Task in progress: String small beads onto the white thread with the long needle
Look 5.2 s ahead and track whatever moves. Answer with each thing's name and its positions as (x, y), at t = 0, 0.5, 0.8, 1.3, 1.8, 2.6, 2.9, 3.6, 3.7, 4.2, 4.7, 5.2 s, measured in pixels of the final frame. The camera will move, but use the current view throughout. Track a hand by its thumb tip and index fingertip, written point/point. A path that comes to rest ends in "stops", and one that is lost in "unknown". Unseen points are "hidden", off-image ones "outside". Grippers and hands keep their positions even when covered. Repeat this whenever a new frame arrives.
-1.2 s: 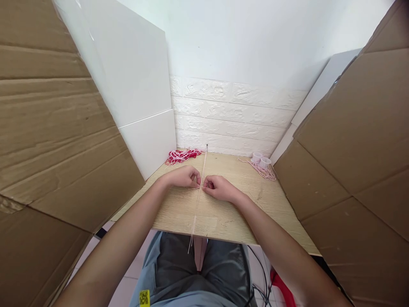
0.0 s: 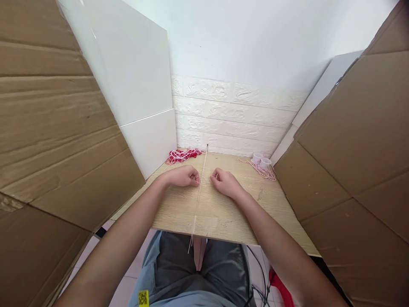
left hand: (200, 186)/(197, 185) (200, 187)/(197, 184) (201, 185)/(198, 184) (200, 185)/(197, 184) (198, 183)/(197, 182) (199, 181)/(198, 183) (199, 180)/(198, 181) (195, 178)/(192, 180) (194, 178)/(192, 180) (193, 176)/(189, 178) (197, 175)/(189, 179) (205, 183)/(196, 176)
right hand: (212, 177)/(214, 180) (212, 177)/(211, 176) (208, 185)/(206, 180) (207, 185)/(208, 184) (208, 186)/(210, 185) (205, 183)/(206, 184) (206, 183)/(206, 183) (211, 182)/(210, 183) (212, 182)/(210, 183) (213, 180)/(212, 181) (214, 178)/(210, 176) (207, 176)/(206, 171)

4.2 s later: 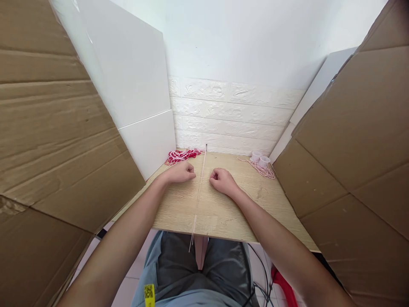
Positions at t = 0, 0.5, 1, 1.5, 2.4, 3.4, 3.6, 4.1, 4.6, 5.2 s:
thin white thread: (202, 178) (202, 177) (202, 179) (203, 177) (206, 171) (211, 174) (212, 179) (212, 178) (214, 182) (216, 178)
left hand: (193, 176)/(189, 178) (197, 175)/(188, 179) (205, 182)/(196, 176) (206, 180)/(202, 176) (201, 173)/(200, 174) (197, 177)/(186, 179) (195, 178)/(185, 179) (195, 178)/(192, 177) (195, 177)/(193, 177) (208, 185)/(211, 181)
right hand: (213, 180)/(212, 181) (214, 178)/(210, 175) (207, 175)/(205, 171) (205, 176)/(205, 168) (229, 161)/(226, 158) (235, 161)/(235, 170) (224, 182)/(229, 193) (225, 180)/(225, 181) (227, 187)/(236, 192) (225, 177)/(223, 177)

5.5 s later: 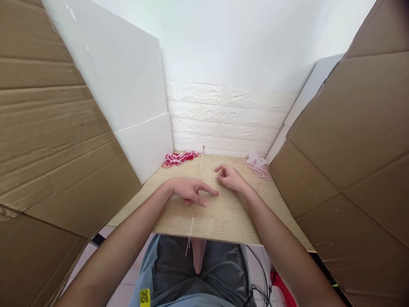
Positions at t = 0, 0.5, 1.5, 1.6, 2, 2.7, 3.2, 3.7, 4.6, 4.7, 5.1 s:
thin white thread: (216, 184) (216, 183) (217, 179) (217, 179) (214, 176) (209, 175) (205, 171) (211, 175) (207, 175) (206, 174) (210, 175)
left hand: (206, 208)/(218, 196) (207, 209)/(220, 194) (218, 201)/(221, 182) (217, 205)/(223, 189) (217, 182)/(219, 173) (207, 173)/(214, 176) (205, 168)/(211, 169) (204, 168)/(207, 175) stops
right hand: (221, 178)/(216, 172) (217, 177)/(214, 176) (216, 167)/(210, 169) (216, 167)/(209, 169) (217, 165)/(209, 166) (215, 167)/(210, 167) (212, 170)/(208, 169) (221, 167)/(219, 163) (214, 170)/(210, 164) (211, 174)/(206, 171) (214, 166)/(216, 169)

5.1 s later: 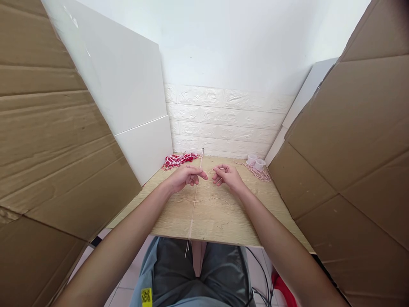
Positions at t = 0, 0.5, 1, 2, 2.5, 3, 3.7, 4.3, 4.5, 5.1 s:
thin white thread: (209, 177) (210, 178) (206, 180) (204, 180) (202, 181) (202, 186) (198, 191) stops
left hand: (204, 171)/(206, 177) (205, 173)/(206, 180) (201, 168)/(203, 171) (204, 172)/(206, 176) (205, 176)/(205, 183) (202, 172)/(201, 178) (196, 177)/(193, 181) (196, 193)/(195, 190) (197, 193)/(195, 193) (184, 172)/(182, 172)
right hand: (213, 168)/(215, 171) (223, 166)/(224, 167) (210, 182)/(217, 190) (215, 175)/(213, 166) (205, 183)/(204, 181) (209, 190)/(209, 191) (209, 200)/(209, 201) (204, 195)/(206, 197) stops

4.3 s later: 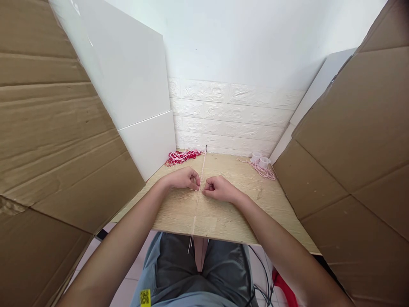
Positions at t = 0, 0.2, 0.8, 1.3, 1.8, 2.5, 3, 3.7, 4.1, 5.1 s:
left hand: (199, 190)/(198, 187) (200, 190)/(197, 190) (187, 169)/(185, 168) (199, 189)/(199, 186) (191, 170)/(188, 170) (199, 186)/(197, 185) unknown
right hand: (207, 192)/(209, 194) (205, 192)/(207, 194) (206, 193)/(207, 193) (205, 193)/(207, 192) (205, 193)/(209, 192) (205, 193)/(209, 192) (204, 193)/(209, 192) (204, 192)/(209, 191) (204, 192)/(208, 190) (206, 191)/(206, 185)

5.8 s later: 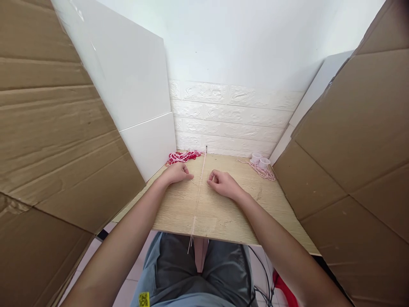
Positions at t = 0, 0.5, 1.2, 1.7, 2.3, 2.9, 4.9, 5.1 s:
left hand: (193, 177)/(187, 175) (194, 181)/(187, 178) (194, 183)/(192, 181) (195, 186)/(193, 185) (195, 181)/(194, 182) (197, 179)/(197, 181) unknown
right hand: (210, 182)/(211, 183) (212, 187)/(210, 184) (218, 190)/(208, 184) (211, 189)/(211, 189) (209, 188)/(208, 188) (205, 186)/(205, 183) (202, 182)/(203, 182) (204, 181)/(203, 182)

